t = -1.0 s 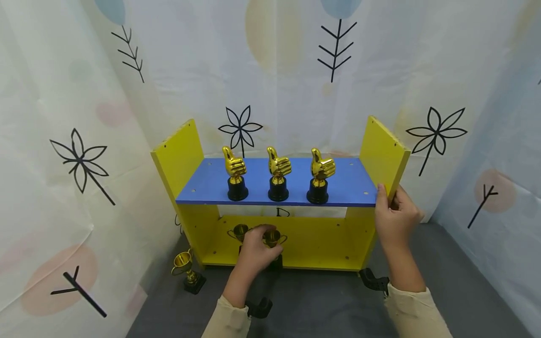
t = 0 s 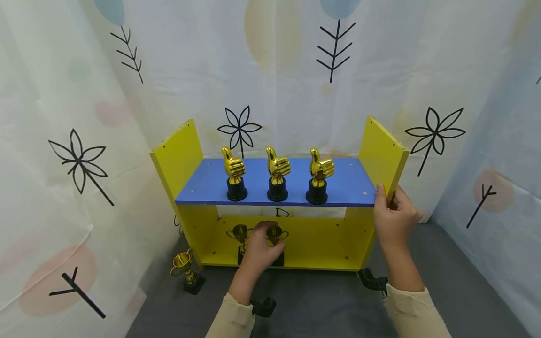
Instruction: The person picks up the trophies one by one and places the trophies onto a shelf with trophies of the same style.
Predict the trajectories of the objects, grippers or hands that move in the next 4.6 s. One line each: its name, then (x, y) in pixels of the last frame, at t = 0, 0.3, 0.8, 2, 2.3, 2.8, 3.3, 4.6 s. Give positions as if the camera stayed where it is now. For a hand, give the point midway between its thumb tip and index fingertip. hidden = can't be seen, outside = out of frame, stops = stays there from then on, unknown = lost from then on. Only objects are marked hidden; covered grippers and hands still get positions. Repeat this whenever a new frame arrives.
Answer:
left hand: (280, 234) (281, 233) (283, 231) (275, 234) (269, 236) (254, 237) (236, 244) (214, 253)

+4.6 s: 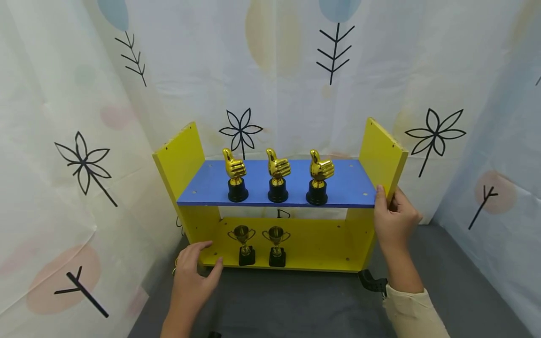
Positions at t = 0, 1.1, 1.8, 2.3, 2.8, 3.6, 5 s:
left hand: (216, 254) (198, 254) (194, 257) (191, 257) (190, 259) stops

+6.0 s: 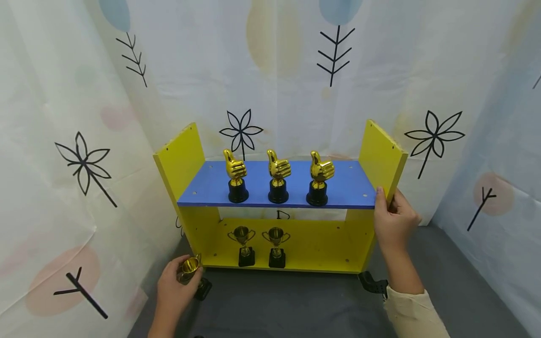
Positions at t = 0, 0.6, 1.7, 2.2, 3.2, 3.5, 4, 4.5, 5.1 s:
small gold cup trophy with black base: (195, 277) (201, 275) (218, 276) (228, 280) (248, 279) (256, 279) (271, 279) (282, 280) (291, 278)
left hand: (193, 264) (199, 262) (218, 263) (228, 267) (250, 267) (259, 266) (276, 268) (288, 270) (297, 268)

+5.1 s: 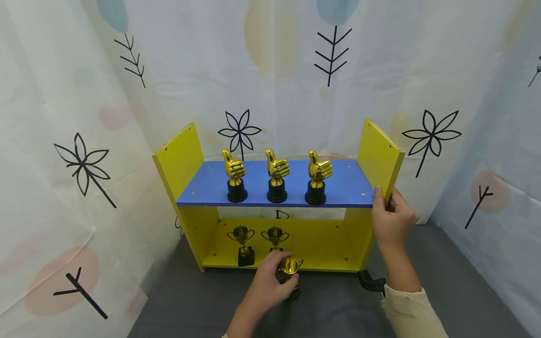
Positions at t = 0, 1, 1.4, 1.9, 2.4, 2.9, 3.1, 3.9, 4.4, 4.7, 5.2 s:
small gold cup trophy with black base: (290, 277) (299, 268) (301, 266) (303, 264) (306, 261) (308, 259) (308, 257) (310, 251) stops
left hand: (296, 267) (305, 261) (307, 258) (310, 254) (310, 252) (311, 252) (311, 250) (313, 241) stops

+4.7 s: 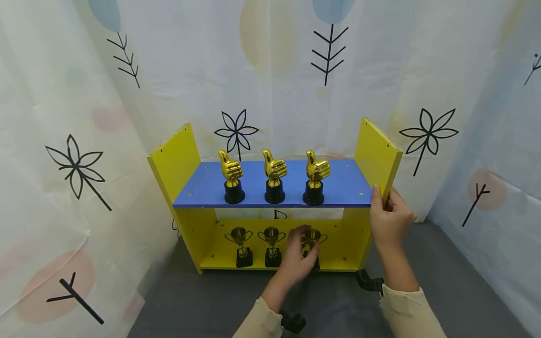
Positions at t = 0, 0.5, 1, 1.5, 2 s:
left hand: (314, 237) (310, 238) (306, 247) (303, 247) (302, 252)

